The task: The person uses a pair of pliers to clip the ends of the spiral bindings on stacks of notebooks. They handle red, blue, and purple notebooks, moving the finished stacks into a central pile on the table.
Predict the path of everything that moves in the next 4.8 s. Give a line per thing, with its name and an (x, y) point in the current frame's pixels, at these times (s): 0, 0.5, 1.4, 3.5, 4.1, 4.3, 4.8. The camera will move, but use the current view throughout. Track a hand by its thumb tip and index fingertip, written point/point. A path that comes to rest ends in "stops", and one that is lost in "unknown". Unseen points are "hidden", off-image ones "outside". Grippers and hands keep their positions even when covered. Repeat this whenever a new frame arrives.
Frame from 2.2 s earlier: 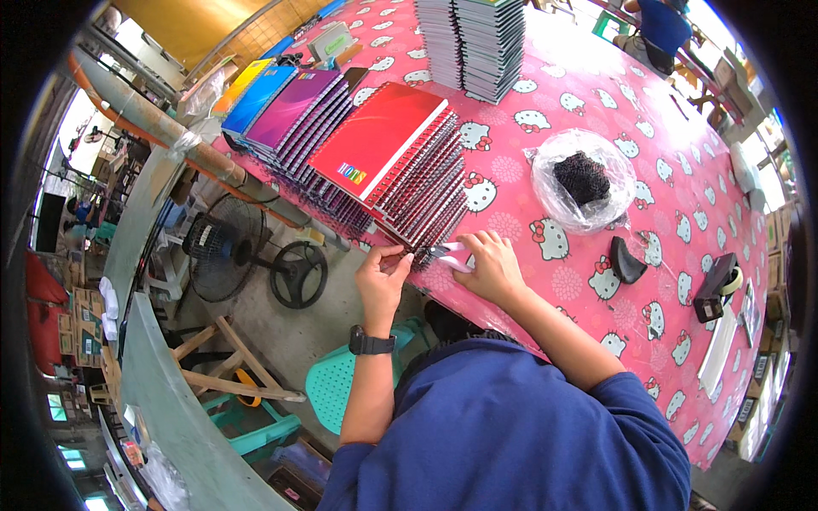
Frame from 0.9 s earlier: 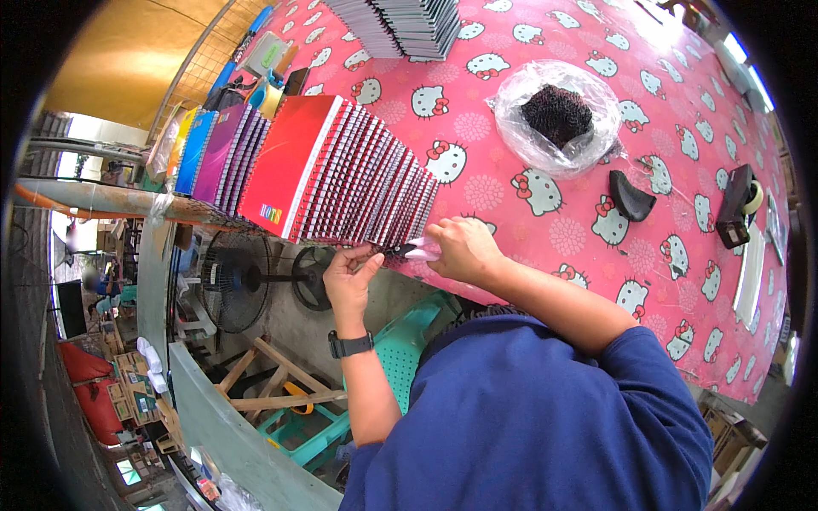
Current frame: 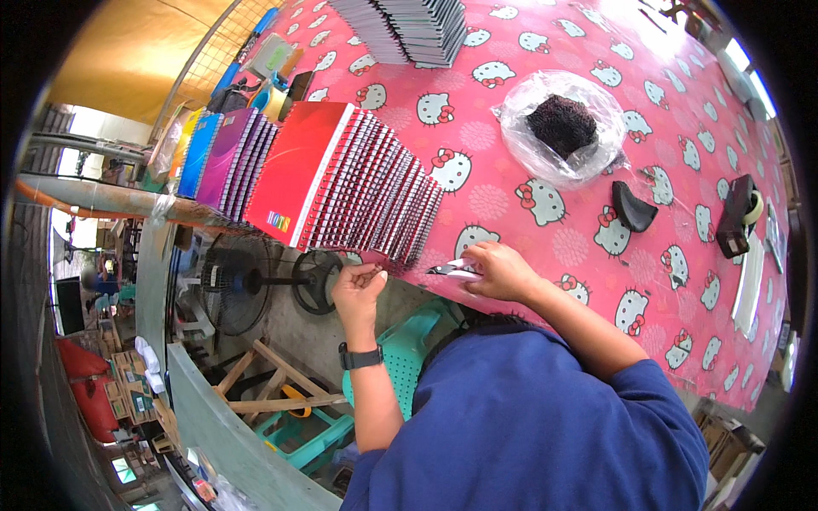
pink-handled pliers: (454, 270) (477, 277) (433, 246) (441, 253) (463, 251) (463, 252) (441, 255)
left hand: (381, 275)/(369, 266) (532, 145)/(537, 122) (403, 262)/(392, 254) (400, 260)/(389, 257) (397, 265)/(391, 260) (393, 267)/(386, 262) (392, 269)/(396, 268)
right hand: (465, 286)/(467, 264) (471, 289)/(472, 266) (449, 258)/(448, 233) (449, 270)/(459, 257) (473, 269)/(476, 244) (473, 268)/(474, 243) (455, 272)/(453, 245)

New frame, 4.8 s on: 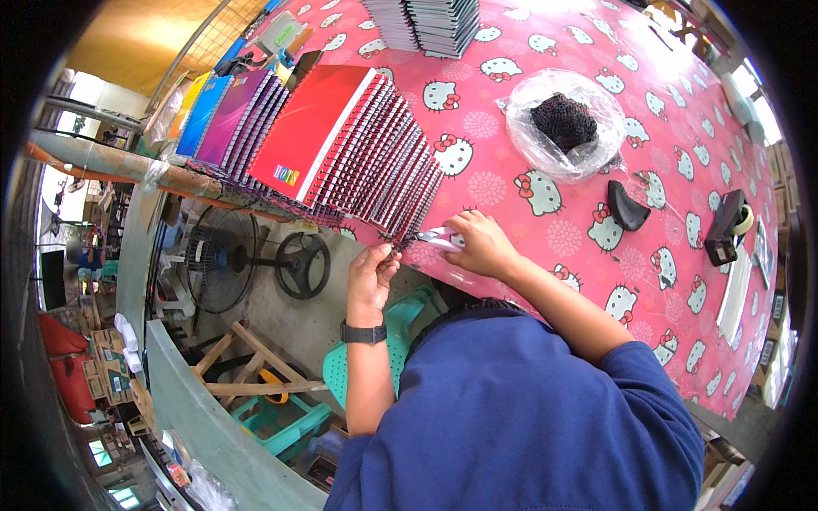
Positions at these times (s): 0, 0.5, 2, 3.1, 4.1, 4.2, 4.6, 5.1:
left hand: (386, 248)/(389, 248) (401, 259)/(393, 252) (407, 244)/(398, 241) (405, 241)/(397, 239) unknown

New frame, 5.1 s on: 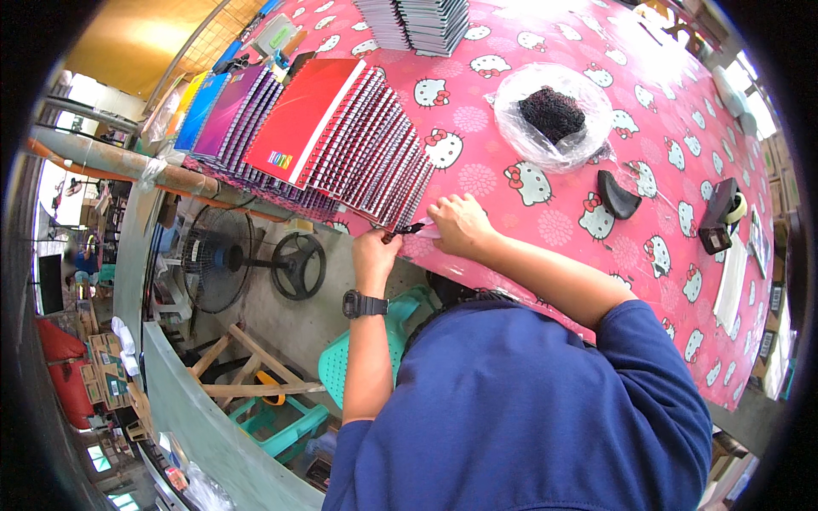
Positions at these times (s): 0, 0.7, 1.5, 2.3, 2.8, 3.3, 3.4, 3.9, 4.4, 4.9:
pink-handled pliers: (426, 227) (430, 224) (441, 223) (479, 215) (489, 211) stops
left hand: (403, 235)/(393, 239) (406, 236)/(393, 236) (406, 237)/(402, 246) (400, 243)/(411, 248) (413, 227)/(418, 237) (404, 227)/(416, 236) (401, 229)/(414, 237) (484, 197)/(482, 177) (483, 226)/(493, 217) (379, 284)/(378, 275)
right hand: (438, 238)/(437, 217) (446, 236)/(445, 210) (452, 240)/(460, 233) (483, 232)/(487, 210) (422, 230)/(426, 217) (405, 225)/(411, 232) (403, 230)/(407, 235) (489, 169)/(470, 178) (540, 207)/(540, 184) (491, 254)/(490, 203)

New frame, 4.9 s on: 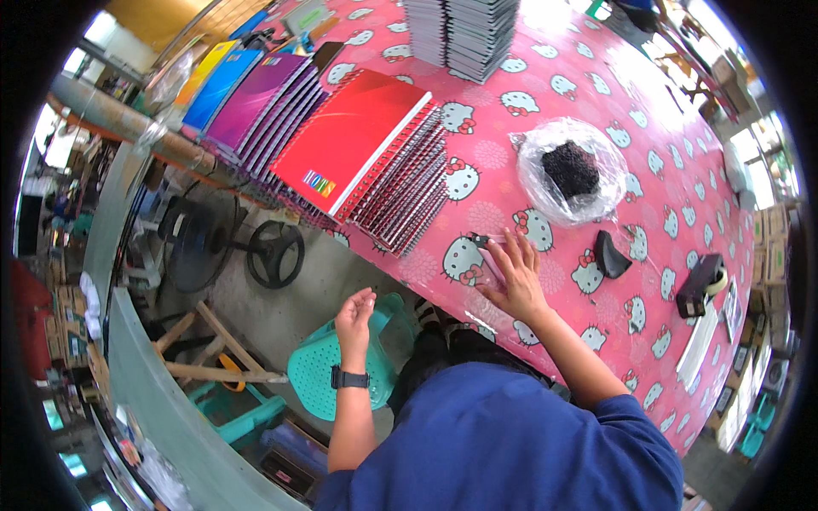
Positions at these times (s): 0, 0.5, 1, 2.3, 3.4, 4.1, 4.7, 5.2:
pink-handled pliers: (489, 253) (489, 253) (489, 253) (489, 253) (406, 243) (413, 245) (408, 263) (399, 249)
stack of red spiral notebooks: (368, 158) (365, 157) (358, 169) (367, 155) (386, 164) stops
left hand: (369, 299)/(368, 288) (341, 210)/(351, 195) (355, 230)/(360, 214) (317, 198)/(344, 169) (401, 165)/(350, 71) (403, 143)/(348, 54) (411, 152)/(345, 70) (391, 166)/(349, 62)
right hand: (483, 289)/(493, 241) (441, 166)/(426, 175) (443, 173)/(421, 177) (434, 176)/(429, 154) (412, 267)/(404, 215) (419, 277)/(410, 216) (414, 267)/(386, 258) (406, 264)/(398, 220)

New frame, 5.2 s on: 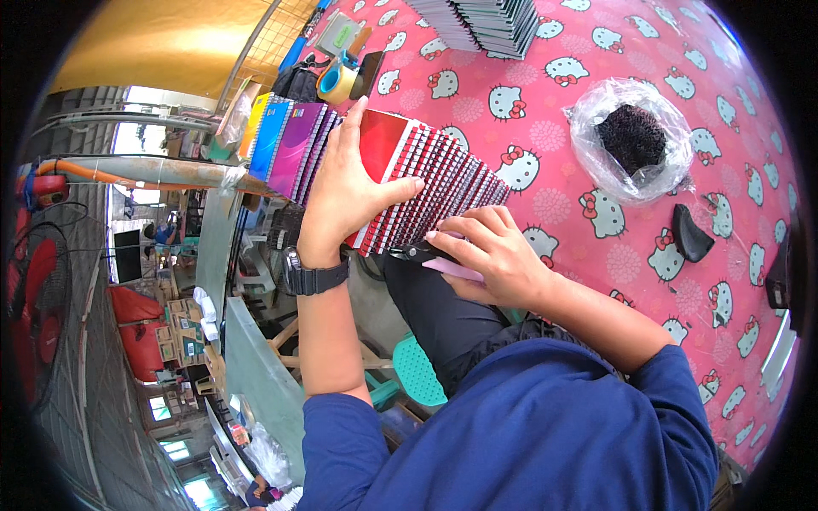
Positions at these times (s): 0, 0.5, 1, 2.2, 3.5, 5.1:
pink-handled pliers: (441, 261) (450, 262) (456, 272) (453, 257) (453, 258) (461, 260)
right hand: (455, 271)/(434, 236) (462, 278)/(444, 241) (451, 260)/(444, 277) (463, 270)/(444, 238) (457, 273)/(447, 251) (469, 265)/(454, 242)

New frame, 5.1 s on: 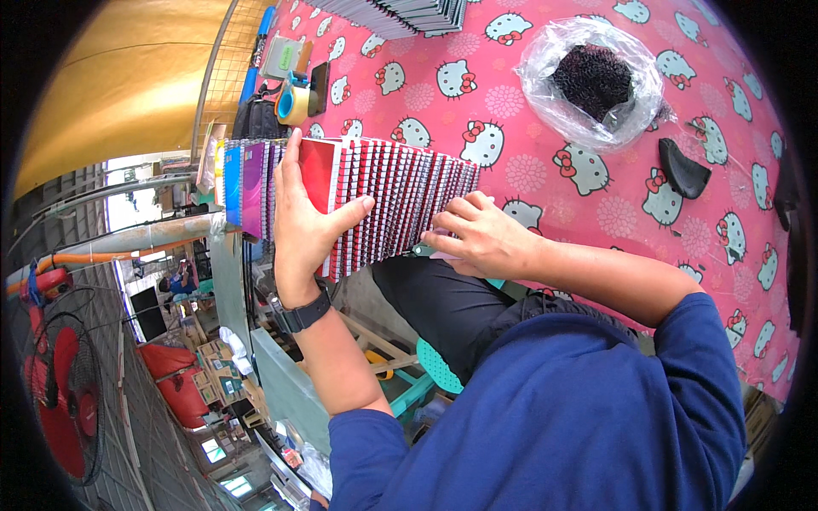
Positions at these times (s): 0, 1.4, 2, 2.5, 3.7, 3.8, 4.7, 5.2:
pink-handled pliers: (441, 253) (450, 246) (445, 245) (448, 246) (459, 248) (459, 248) (473, 253) (542, 276)
right hand: (451, 257)/(428, 237) (457, 255)/(434, 237) (447, 259)/(437, 247) (453, 259)/(443, 251) (466, 256)/(446, 238) (465, 254)/(445, 238) (457, 253)/(454, 252) (535, 275)/(522, 265)

